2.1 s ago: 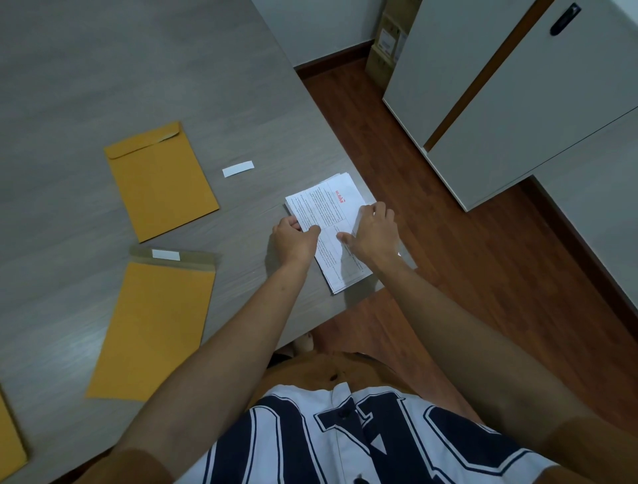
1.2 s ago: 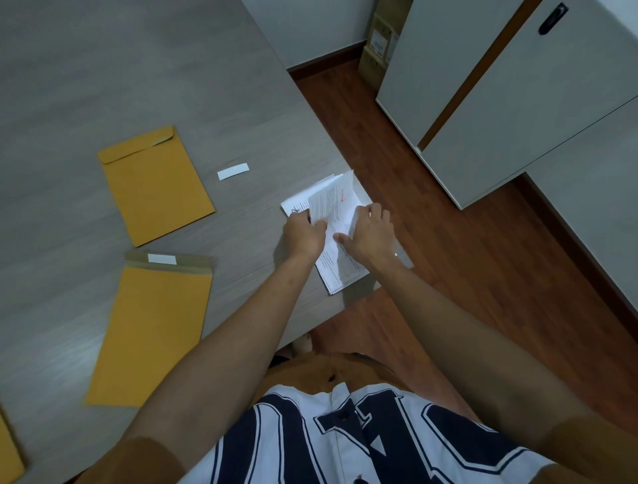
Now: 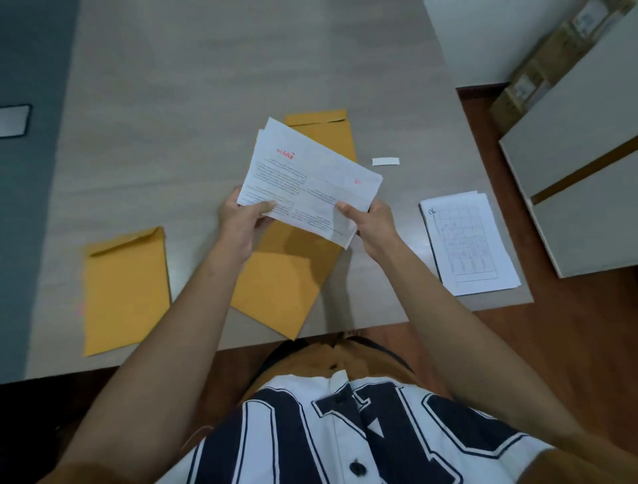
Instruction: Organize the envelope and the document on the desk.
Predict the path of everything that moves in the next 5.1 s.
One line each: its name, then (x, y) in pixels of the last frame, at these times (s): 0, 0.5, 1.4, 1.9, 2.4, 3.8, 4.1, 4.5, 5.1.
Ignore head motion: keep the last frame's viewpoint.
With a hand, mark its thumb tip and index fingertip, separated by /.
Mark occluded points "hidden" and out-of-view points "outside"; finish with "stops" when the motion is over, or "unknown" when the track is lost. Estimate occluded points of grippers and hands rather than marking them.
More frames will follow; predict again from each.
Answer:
white printed sheets with red logo: (308, 184) (294, 221) (337, 221) (364, 207) (360, 228) (332, 248) (332, 249) (334, 248) (328, 260)
yellow paper envelope: (291, 274) (291, 274) (291, 274) (294, 277) (276, 269) (261, 261) (262, 259) (270, 258) (270, 260)
left hand: (275, 206)/(265, 190) (264, 243)/(259, 226) (284, 233)/(264, 213) (305, 276)/(301, 224) (295, 276)/(310, 222) (318, 289)/(307, 215) (319, 289)/(308, 212) (320, 291)/(311, 213) (328, 289)/(323, 210)
right hand: (337, 206)/(342, 199) (329, 230)/(334, 221) (356, 229)/(366, 220) (384, 208)/(392, 200) (374, 230)/(376, 219) (347, 233)/(348, 234) (342, 237)/(342, 235) (338, 238)/(338, 234) (324, 246)/(326, 251)

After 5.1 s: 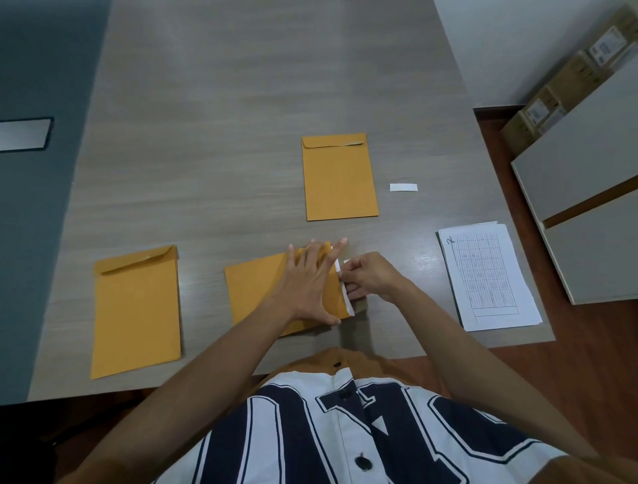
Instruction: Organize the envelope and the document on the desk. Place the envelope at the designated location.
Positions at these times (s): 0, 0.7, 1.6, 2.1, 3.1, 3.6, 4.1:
yellow paper envelope: (285, 289) (285, 290) (282, 292) (281, 291) (314, 304) (312, 312) (311, 309)
small white backing strip: hidden hidden (348, 275) (348, 266) (413, 207) stops
left hand: (342, 320)/(340, 239) (337, 322)/(331, 241) (337, 309)/(330, 250) (339, 306)/(330, 248) (302, 271)/(290, 248) (295, 281)/(295, 263) (282, 284)/(287, 255)
right hand: (339, 274)/(341, 279) (343, 278)/(342, 278) (344, 272)/(341, 262) (352, 254)/(352, 254) (334, 277)/(344, 233) (348, 291)/(332, 269) (328, 284)/(314, 255)

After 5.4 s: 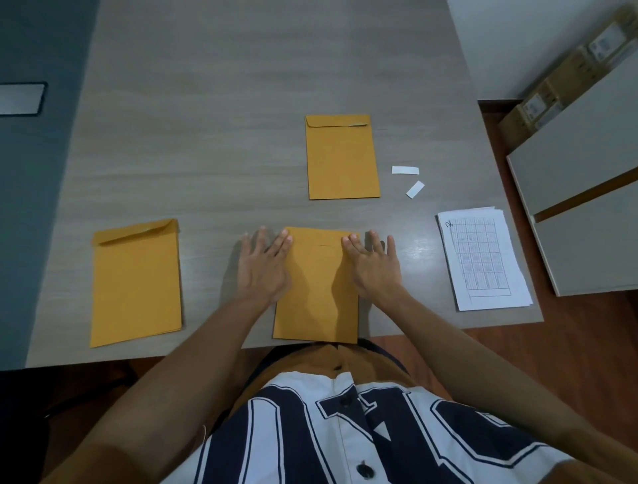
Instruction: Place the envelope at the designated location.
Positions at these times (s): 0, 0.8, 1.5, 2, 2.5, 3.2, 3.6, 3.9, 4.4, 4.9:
yellow paper envelope: (317, 284) (321, 297) (336, 265) (341, 211) (346, 157) stops
left hand: (287, 265)/(288, 232) (309, 251)/(295, 238) (299, 222)/(298, 215) (313, 163)/(308, 158) (316, 119)/(308, 113) (331, 140)/(325, 126) (330, 146)/(324, 128) (327, 138)/(321, 117) (247, 182)/(240, 169) (133, 255)/(116, 248)
right hand: (354, 262)/(348, 234) (334, 255)/(340, 239) (345, 217)/(360, 210) (367, 166)/(382, 170) (364, 112)/(377, 115) (354, 132)/(358, 131) (351, 130)/(359, 130) (352, 132)/(356, 124) (291, 174)/(295, 166) (187, 233)/(193, 225)

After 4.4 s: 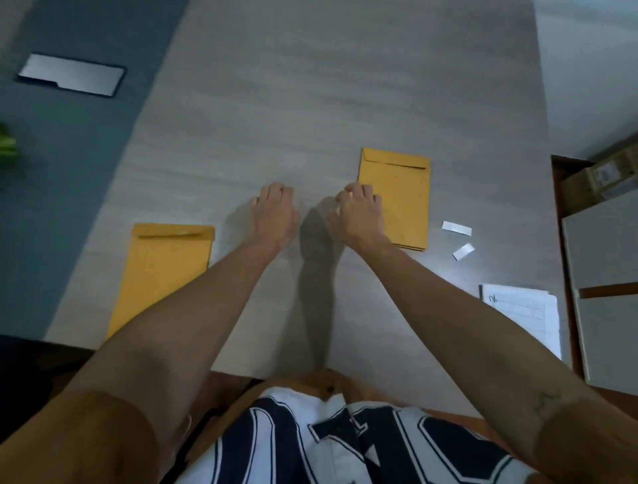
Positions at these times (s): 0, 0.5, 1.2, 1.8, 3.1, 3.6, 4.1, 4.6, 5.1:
yellow paper envelope: (159, 271) (159, 271) (175, 276) (175, 275) (286, 284) (325, 311) (312, 312) (310, 314) (297, 308)
left hand: (291, 209)/(288, 193) (166, 259)/(151, 246) (141, 272)/(123, 273) (143, 267)/(115, 258) (270, 250)/(264, 236) (313, 313)/(311, 280) (298, 309)/(306, 277) (318, 300)/(320, 280) (400, 304)/(397, 291)
right hand: (338, 209)/(343, 200) (222, 250)/(229, 240) (193, 267)/(195, 273) (188, 263)/(191, 273) (320, 279)/(325, 270) (377, 317)/(382, 313) (380, 298)/(385, 297) (382, 294)/(381, 292) (440, 310)/(444, 305)

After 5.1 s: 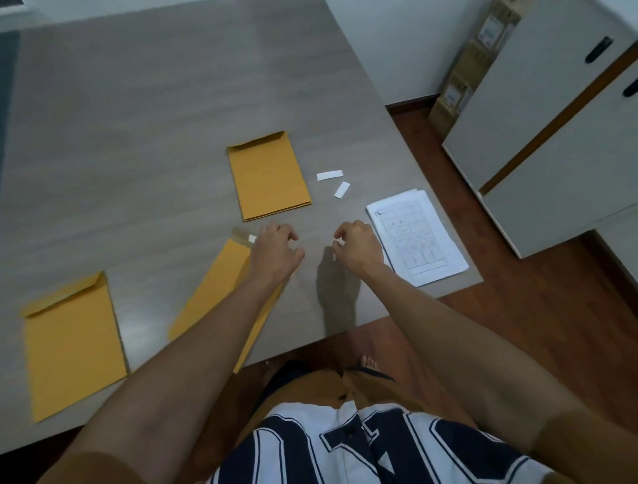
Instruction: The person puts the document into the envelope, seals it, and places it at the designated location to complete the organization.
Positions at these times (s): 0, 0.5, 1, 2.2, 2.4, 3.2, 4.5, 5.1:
white sheets printed with a table: (417, 239) (417, 239) (411, 239) (414, 237) (413, 238) (414, 238) (417, 235) (369, 235)
left hand: (299, 249)/(293, 241) (392, 245)/(376, 246) (404, 234)/(382, 239) (386, 237)/(385, 233) (384, 237)/(381, 221) (386, 234)/(379, 225) (406, 235)/(398, 228) (355, 241)/(348, 228)
right hand: (335, 240)/(338, 235) (427, 231)/(444, 218) (425, 243)/(445, 224) (425, 243)/(445, 224) (426, 243)/(445, 224) (425, 243)/(445, 224) (428, 241)/(444, 224) (389, 226)/(395, 215)

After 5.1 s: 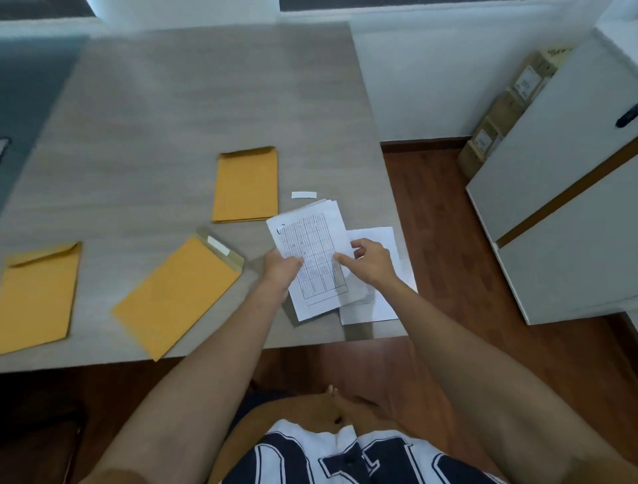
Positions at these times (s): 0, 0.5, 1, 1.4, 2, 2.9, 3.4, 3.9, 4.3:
yellow paper envelope: (178, 295) (178, 295) (178, 295) (178, 295) (178, 295) (180, 301) (177, 297) (166, 289) (163, 286)
white sheets printed with a table: (316, 258) (208, 252) (172, 237) (172, 243) (173, 266) (243, 226) (248, 228) (241, 240) (245, 248)
left hand: (298, 262)/(298, 248) (199, 265)/(194, 255) (154, 242)/(155, 236) (141, 251)/(142, 235) (147, 265)/(144, 251) (208, 289)/(199, 241) (208, 291)/(200, 241) (198, 293)/(202, 240) (197, 293)/(192, 230)
right hand: (334, 254)/(350, 246) (242, 256)/(258, 247) (199, 249)/(211, 239) (201, 244)/(203, 235) (194, 273)/(205, 263) (263, 225)/(275, 228) (267, 222)/(274, 219) (260, 235)/(258, 228) (256, 241)/(261, 237)

